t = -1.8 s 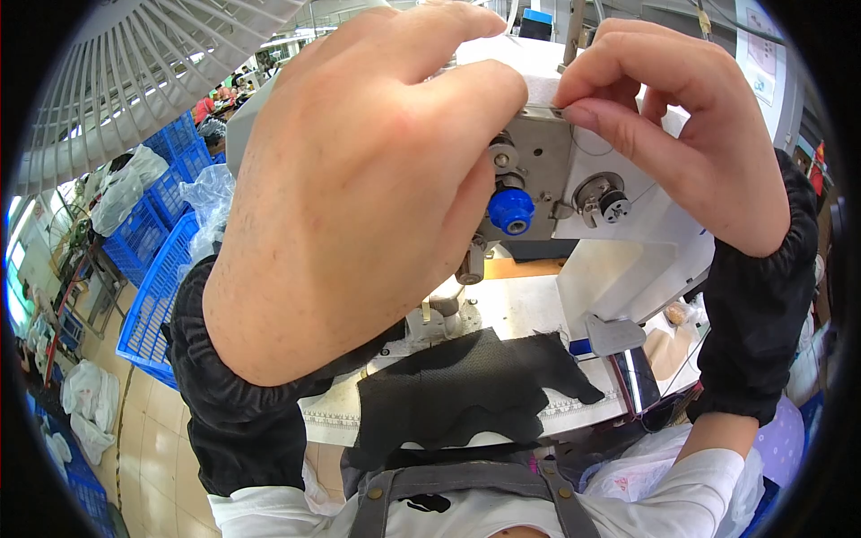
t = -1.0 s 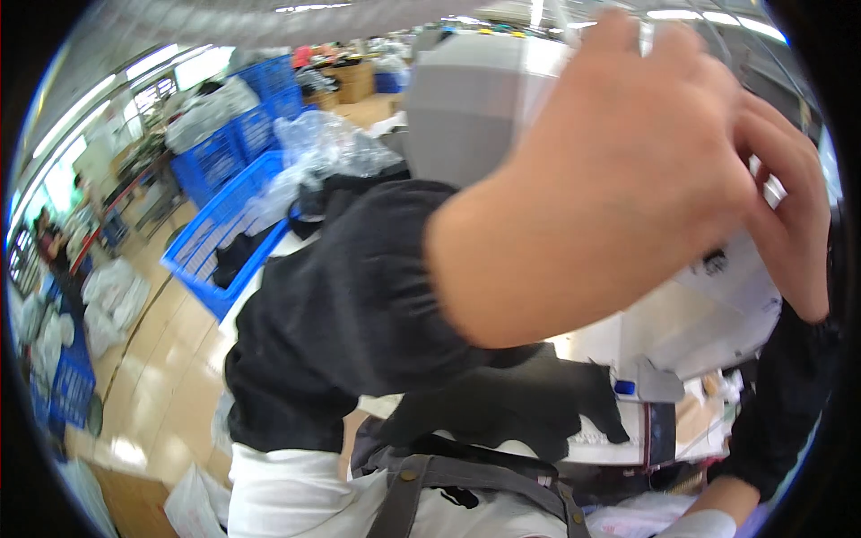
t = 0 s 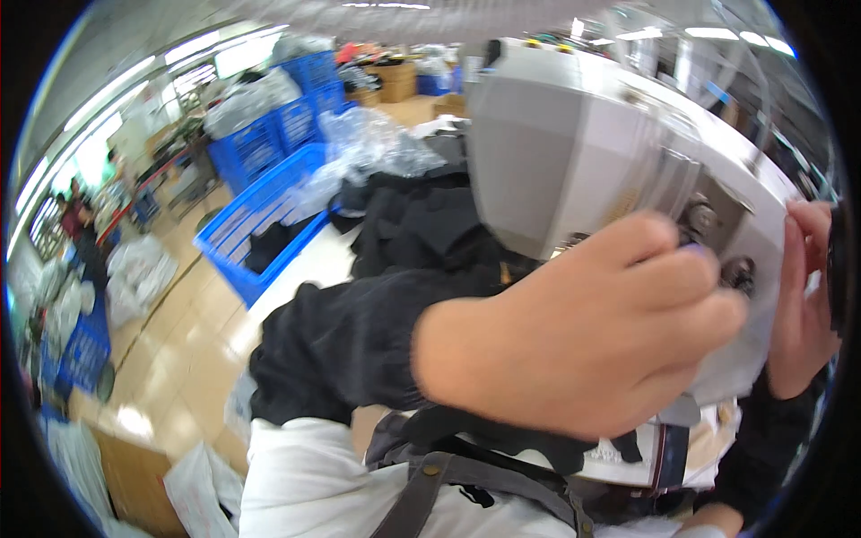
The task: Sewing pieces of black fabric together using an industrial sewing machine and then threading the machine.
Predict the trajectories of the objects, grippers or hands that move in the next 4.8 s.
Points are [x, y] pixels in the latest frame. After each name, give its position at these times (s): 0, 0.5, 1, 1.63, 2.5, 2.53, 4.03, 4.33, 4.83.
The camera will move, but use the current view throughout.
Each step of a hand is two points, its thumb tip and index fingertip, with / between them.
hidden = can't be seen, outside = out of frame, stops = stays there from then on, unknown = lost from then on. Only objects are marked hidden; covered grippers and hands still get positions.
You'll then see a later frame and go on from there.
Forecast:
black sewing thread: hidden [714, 320] [719, 220] [723, 222] [696, 237] [696, 237] [656, 271] [642, 282] [642, 282]
left hand: [670, 363]/[681, 331] [643, 317]/[676, 302] [658, 179]/[671, 172] [690, 159]/[699, 157] [679, 183]/[683, 174] [678, 186]/[682, 175] [665, 235]/[658, 210] [672, 239]/[664, 210] [676, 239]/[664, 205]
right hand: [776, 208]/[782, 172] [684, 335]/[669, 320] [728, 261]/[730, 249] [731, 228]/[732, 220] [693, 291]/[693, 251] [690, 292]/[690, 252] [652, 327]/[658, 279] [638, 332]/[638, 293] [625, 332]/[637, 292]

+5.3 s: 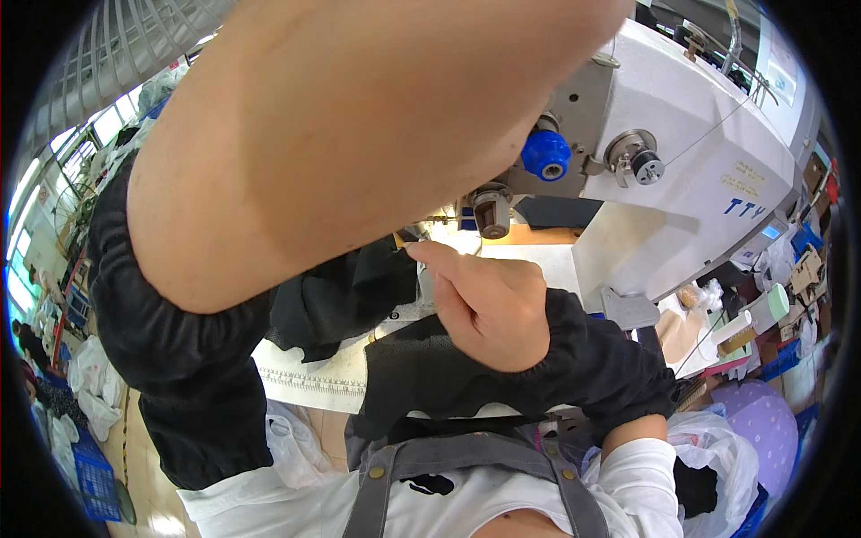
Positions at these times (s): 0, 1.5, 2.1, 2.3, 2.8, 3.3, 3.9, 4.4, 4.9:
black sewing thread: [437, 229] [435, 324] [446, 325] [446, 319] [474, 372] [493, 314] [466, 325] [469, 307] [510, 337]
left hand: [533, 148]/[497, 111] [643, 56]/[572, 12] [681, 1]/outside [699, 12]/outside [475, 411]/[495, 365] [481, 363]/[482, 318] [472, 366]/[450, 306] [460, 370]/[462, 357] [479, 367]/[507, 335]
right hand: [444, 265]/[428, 232] [437, 413]/[408, 393] [424, 415]/[411, 399] [425, 400]/[422, 389] [493, 398]/[471, 384] [514, 328]/[495, 293] [479, 344]/[466, 320] [469, 295]/[468, 269] [506, 352]/[500, 357]

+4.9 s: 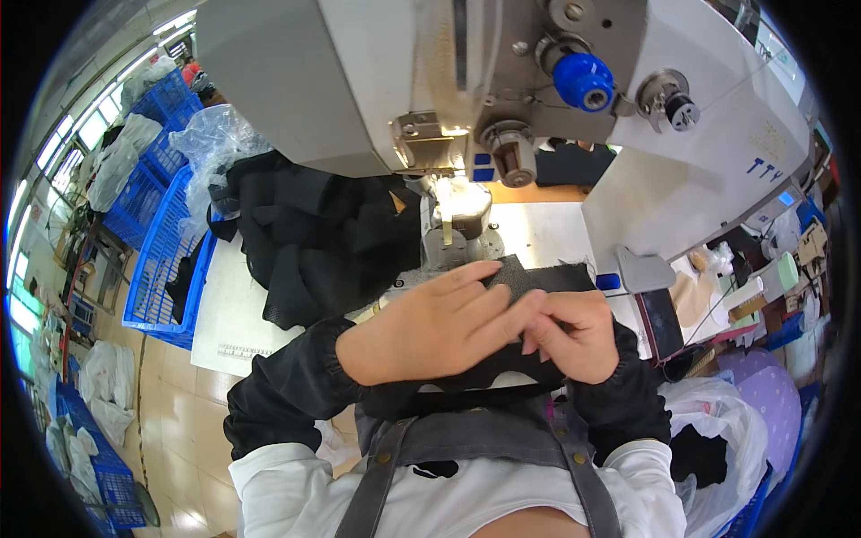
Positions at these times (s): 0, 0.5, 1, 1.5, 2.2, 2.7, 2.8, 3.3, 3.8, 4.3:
black sewing thread: [527, 303] [529, 289] [521, 286] [495, 219] [509, 234] [500, 196] [502, 196] [504, 197] [504, 199] [502, 206]
left hand: [495, 336]/[525, 300] [496, 311]/[490, 273] [505, 314]/[518, 269] [458, 181]/[447, 154] [489, 247]/[474, 222] [472, 175]/[452, 165] [470, 171]/[451, 162] [478, 158]/[454, 148] stops
right hand: [524, 319]/[517, 324] [540, 300]/[537, 290] [513, 299]/[519, 284] [527, 300]/[529, 287] [510, 244]/[520, 222] [538, 250]/[540, 230] [541, 254]/[542, 236] [538, 259]/[538, 245] [539, 265]/[538, 253] [533, 271]/[532, 259]

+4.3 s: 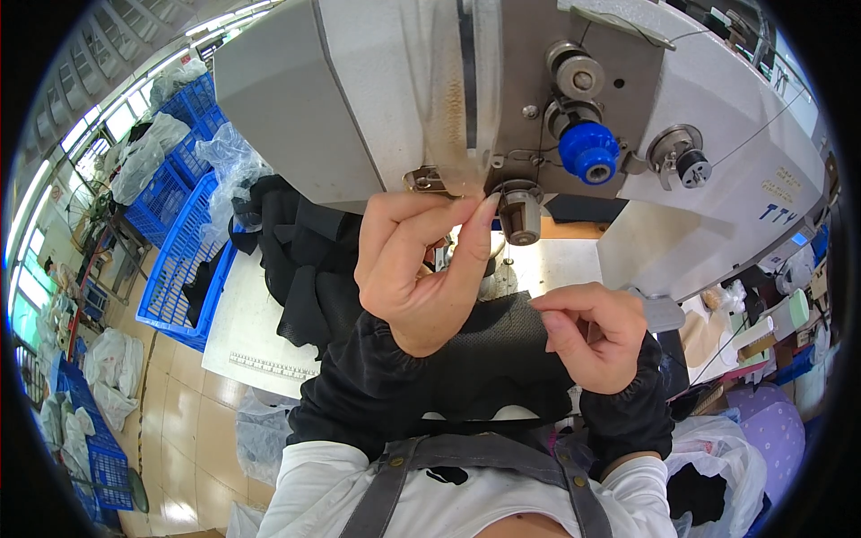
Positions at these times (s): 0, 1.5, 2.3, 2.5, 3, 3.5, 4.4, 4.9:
black sewing thread: [511, 253] [507, 193] [503, 184] [507, 184] [531, 302] [482, 224] [512, 132] [441, 14]
left hand: [489, 209]/[467, 200] [491, 202]/[471, 195] [494, 200]/[475, 185] [494, 203]/[473, 186] [507, 323]/[518, 283] [456, 249]/[444, 223] [461, 140]/[468, 107] [363, 53]/[349, 16]
right hand: [538, 316]/[537, 305] [557, 250]/[547, 224] [538, 185]/[520, 143] [542, 186]/[533, 163] [545, 336]/[527, 297] [530, 262]/[523, 234] [570, 166]/[562, 107] [541, 50]/[542, 9]

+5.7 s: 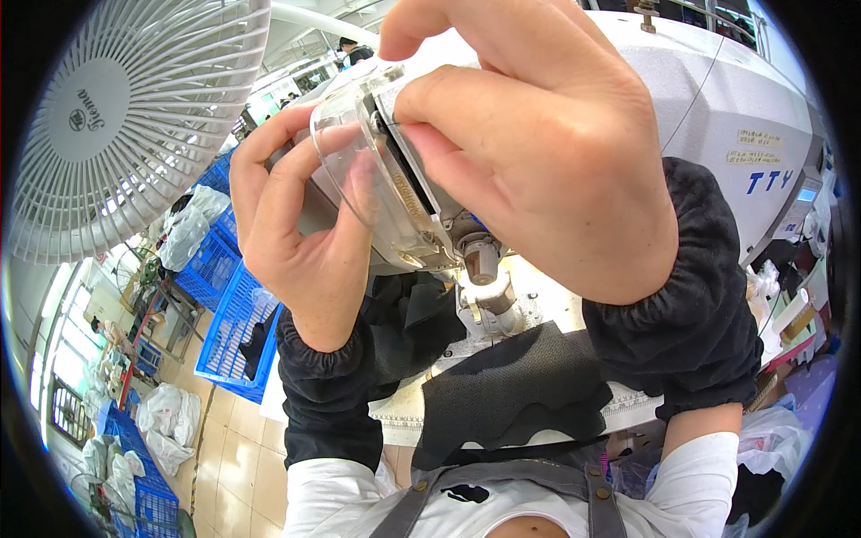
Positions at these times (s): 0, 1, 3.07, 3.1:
black sewing thread: [383, 128] [335, 228] [463, 289] [463, 289]
left hand: [375, 154]/[347, 125] [273, 342]/[272, 326] [432, 308]/[426, 305] [436, 307]/[430, 304]
right hand: [439, 117]/[420, 100] [508, 203]/[500, 198] [517, 351]/[505, 349] [518, 352]/[506, 351]

